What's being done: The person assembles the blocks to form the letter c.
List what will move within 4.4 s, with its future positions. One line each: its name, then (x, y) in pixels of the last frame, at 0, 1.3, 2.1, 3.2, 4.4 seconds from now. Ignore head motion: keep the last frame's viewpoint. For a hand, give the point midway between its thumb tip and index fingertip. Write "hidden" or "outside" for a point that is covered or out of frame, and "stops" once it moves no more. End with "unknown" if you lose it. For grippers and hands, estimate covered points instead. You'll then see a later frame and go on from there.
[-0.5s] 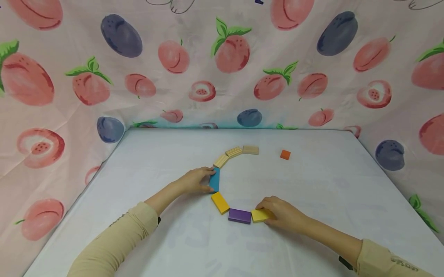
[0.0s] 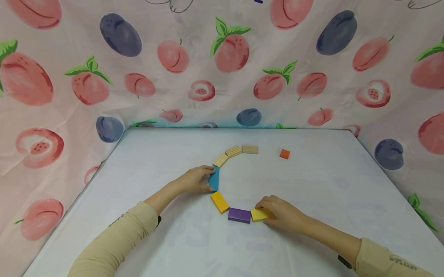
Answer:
left hand: (215, 180) (225, 181) (248, 206) (262, 214) (262, 215)
right hand: (261, 216) (276, 185) (284, 168) (288, 154) (286, 155)

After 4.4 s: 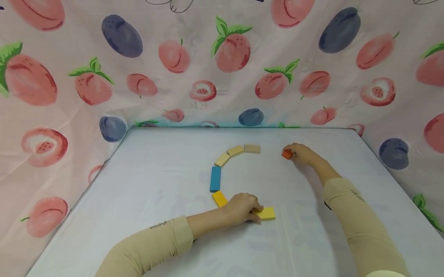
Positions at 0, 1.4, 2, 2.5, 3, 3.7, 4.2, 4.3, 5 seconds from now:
small orange square block: (287, 154) (285, 155) (286, 159) (285, 169) (283, 176) (284, 192) (281, 204) (281, 206) (279, 209)
right hand: (289, 154) (286, 154) (287, 156) (287, 166) (286, 173) (285, 189) (281, 200) (281, 201) (279, 205)

